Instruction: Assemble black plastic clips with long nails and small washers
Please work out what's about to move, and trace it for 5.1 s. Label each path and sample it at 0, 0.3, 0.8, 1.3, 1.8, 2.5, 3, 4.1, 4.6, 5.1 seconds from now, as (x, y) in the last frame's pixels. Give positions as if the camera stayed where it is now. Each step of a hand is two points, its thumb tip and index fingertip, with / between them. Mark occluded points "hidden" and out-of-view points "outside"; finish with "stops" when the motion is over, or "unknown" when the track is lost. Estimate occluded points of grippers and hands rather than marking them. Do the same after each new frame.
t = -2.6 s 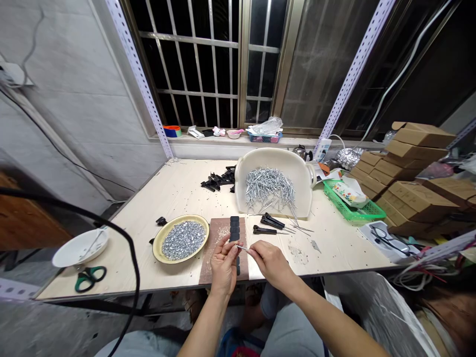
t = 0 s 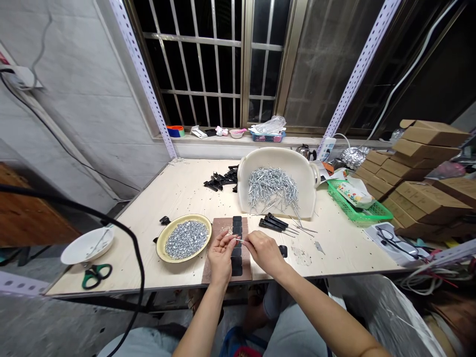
black plastic clip with long nail: (268, 247) (268, 248) (251, 226) (255, 237) (257, 236) hidden hidden hidden hidden hidden
black plastic clip with long nail: (270, 226) (270, 226) (270, 226) (270, 226) (270, 226) (270, 226) (274, 251) (256, 248) (250, 252) (243, 244)
left hand: (235, 240)/(227, 231) (237, 243)/(231, 232) (234, 242)/(223, 230) (215, 244)/(209, 236) (199, 237)/(197, 233) (190, 228)/(190, 230) (201, 234)/(198, 235) (237, 247)/(229, 238) (236, 250)/(226, 237) (236, 249)/(225, 235)
right hand: (244, 242)/(247, 246) (244, 244)/(247, 248) (246, 225)/(244, 226) (240, 238)/(240, 242) (242, 242)/(241, 245) (312, 248)/(310, 246) (269, 245)/(272, 244) (248, 248)/(248, 250) (246, 253)/(247, 254) (245, 241)/(246, 243)

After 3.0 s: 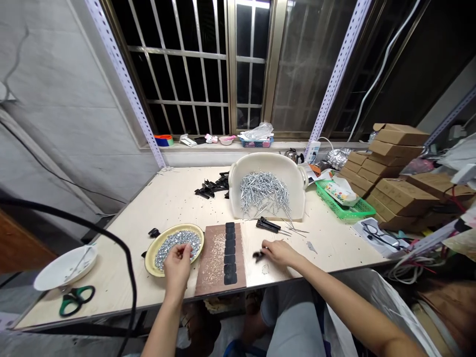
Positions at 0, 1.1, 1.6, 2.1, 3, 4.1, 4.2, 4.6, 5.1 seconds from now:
black plastic clip with long nail: (262, 254) (251, 252) (248, 257) (244, 247) (241, 227) hidden hidden hidden hidden
black plastic clip with long nail: (267, 227) (267, 227) (267, 227) (267, 227) (267, 227) (267, 227) (266, 226) (282, 258) (260, 246)
left hand: (192, 244)/(190, 245) (230, 254)/(222, 246) (229, 257)/(219, 245) (229, 257)/(217, 243) (204, 257)/(199, 251) (183, 239)/(184, 241) (185, 239)/(185, 242) (199, 251)/(191, 248) (222, 256)/(217, 249)
right hand: (263, 250)/(266, 248) (241, 254)/(241, 256) (239, 259)/(240, 260) (238, 247)/(239, 249) (235, 238)/(238, 241) (291, 246)/(290, 249) (273, 229)/(272, 231) (276, 248)/(280, 245) (255, 243)/(252, 244)

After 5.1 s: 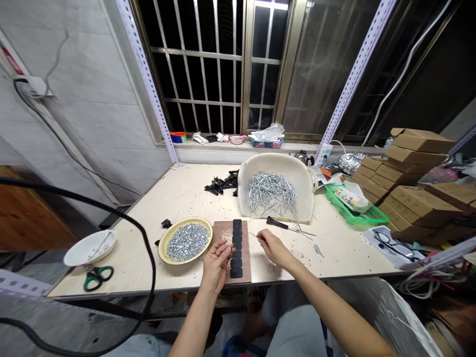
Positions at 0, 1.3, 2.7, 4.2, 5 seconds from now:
black plastic clip with long nail: (266, 243) (256, 237) hidden hidden hidden
black plastic clip with long nail: (277, 223) (277, 223) (277, 223) (265, 253) (268, 252)
left hand: (230, 249)/(225, 242) (230, 250)/(221, 239) (194, 238)/(194, 242) (232, 246)/(229, 244) (232, 247)/(228, 240)
right hand: (261, 240)/(258, 241) (250, 235)/(245, 235) (362, 314)/(356, 309) (244, 251)/(248, 251) (242, 247)/(246, 252)

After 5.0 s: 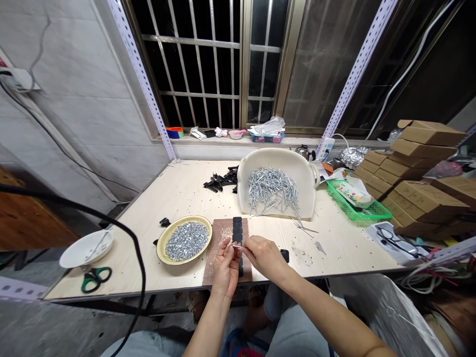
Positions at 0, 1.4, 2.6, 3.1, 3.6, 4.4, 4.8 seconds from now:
black plastic clip with long nail: (269, 253) (265, 242) (257, 233) hidden hidden hidden hidden
bunch of black plastic clips: (164, 222) (164, 222) (164, 222) (164, 222) (164, 222) (145, 226) (135, 228)
left hand: (233, 247)/(228, 240) (239, 249)/(231, 236) (215, 251)/(211, 245) (185, 254)/(182, 248) (149, 266)/(139, 259) (152, 221)/(152, 226) (142, 219)/(143, 220)
right hand: (242, 248)/(247, 253) (247, 239)/(246, 240) (241, 242)/(243, 245) (336, 309)/(343, 310) (257, 222)/(257, 224) (154, 232)/(158, 225) (195, 189)/(204, 175)

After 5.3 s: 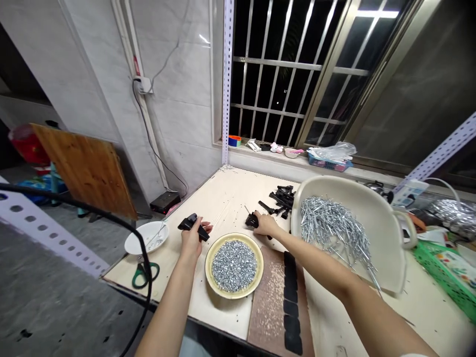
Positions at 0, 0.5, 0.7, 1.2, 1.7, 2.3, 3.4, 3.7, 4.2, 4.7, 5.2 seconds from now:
bunch of black plastic clips: (193, 227) (249, 279) (303, 305) (320, 311) outside (330, 314) (346, 316) (370, 334) (349, 317) (377, 341) (378, 347)
handful of black plastic clips: (253, 220) (288, 238) (311, 265) (328, 271) stops
long silver nail: hidden hidden hidden hidden hidden (462, 341) (428, 310) outside hidden hidden hidden
long silver nail: hidden hidden hidden hidden hidden hidden hidden hidden (410, 296) (455, 333) hidden
left hand: (203, 217)/(203, 218) (267, 268)/(264, 265) (317, 298)/(312, 295) (341, 323)/(333, 306) outside/(360, 343) (347, 314)/(331, 299) (371, 337)/(351, 314) (390, 353)/(367, 320) (378, 346)/(354, 319) outside/(372, 324) outside/(376, 327)
right hand: (255, 231)/(256, 214) (301, 258)/(298, 242) (330, 287)/(330, 276) (357, 339)/(349, 320) outside (356, 326)/(347, 313) (418, 315)/(414, 313) (449, 351)/(437, 338) (417, 310)/(410, 304) outside/(471, 325) (419, 297)/(409, 289)

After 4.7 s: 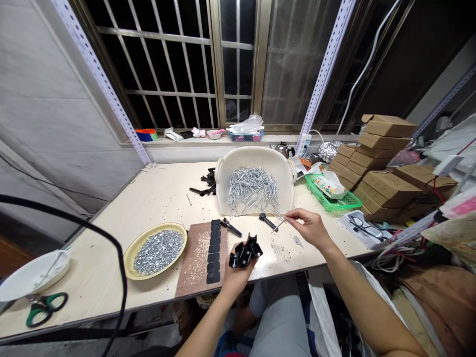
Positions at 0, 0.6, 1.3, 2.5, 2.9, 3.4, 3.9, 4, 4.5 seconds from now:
bunch of black plastic clips: (245, 253) (243, 256) (242, 253) (245, 253) (252, 256) (244, 256) (242, 254) (241, 255) (254, 258)
long silver nail: hidden hidden hidden (274, 218) (257, 236) hidden hidden hidden hidden
long silver nail: hidden hidden hidden hidden hidden hidden hidden (298, 205) (249, 249)
left hand: (257, 257)/(247, 244) (256, 260)/(247, 245) (251, 257)/(242, 244) (252, 258)/(246, 245) (253, 264)/(252, 248) (251, 260)/(244, 244) (250, 258)/(242, 246) (250, 258)/(243, 245) (260, 261)/(258, 245)
right hand: (288, 218)/(286, 218) (275, 215)/(274, 212) (285, 211)/(282, 211) (279, 216)/(278, 216) (263, 230)/(263, 230) (287, 205)/(286, 205) (294, 204)/(297, 205) (299, 208)/(299, 204) (258, 247)/(256, 232)

